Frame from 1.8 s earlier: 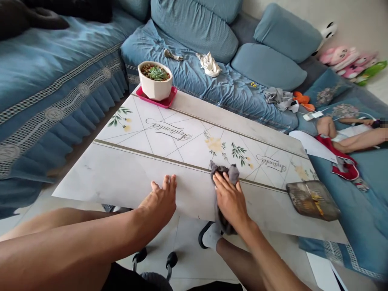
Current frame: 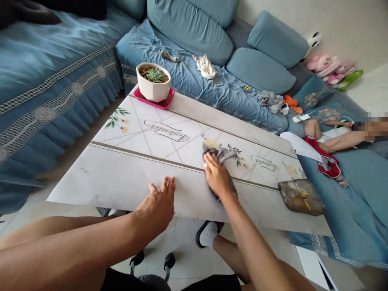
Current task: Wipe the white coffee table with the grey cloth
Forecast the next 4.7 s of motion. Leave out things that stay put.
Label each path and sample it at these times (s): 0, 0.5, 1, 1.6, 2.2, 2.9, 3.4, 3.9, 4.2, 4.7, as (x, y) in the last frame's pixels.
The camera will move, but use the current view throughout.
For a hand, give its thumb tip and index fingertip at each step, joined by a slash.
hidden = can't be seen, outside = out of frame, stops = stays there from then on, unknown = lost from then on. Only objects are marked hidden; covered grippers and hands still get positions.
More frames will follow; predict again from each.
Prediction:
grey cloth: (221, 167) (225, 175) (224, 174) (223, 187) (213, 196) (276, 214) (183, 192) (256, 205) (182, 191) (233, 221)
left hand: (170, 209)/(175, 191) (166, 208)/(174, 192) (166, 209)/(173, 192) (166, 209)/(175, 191) (161, 205)/(173, 190) unknown
right hand: (209, 165)/(205, 156) (215, 171)/(212, 161) (213, 168)/(211, 159) (212, 180)/(210, 169) (200, 186)/(197, 173) (266, 201)/(265, 191) (165, 198)/(169, 181) (238, 201)/(236, 190) (165, 200)/(167, 183) (220, 223)/(225, 213)

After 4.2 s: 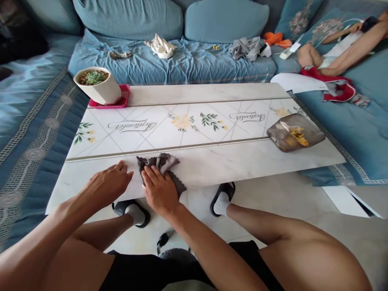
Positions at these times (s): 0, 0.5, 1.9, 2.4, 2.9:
grey cloth: (162, 173) (215, 182) (241, 176) (165, 135) (224, 140)
left hand: (130, 172)/(126, 172) (130, 175)/(128, 170) (136, 177)/(129, 167) unknown
right hand: (146, 185)/(144, 171) (206, 188)/(205, 177) (238, 157)/(241, 151) (152, 136)/(159, 124) (214, 129)/(222, 123)

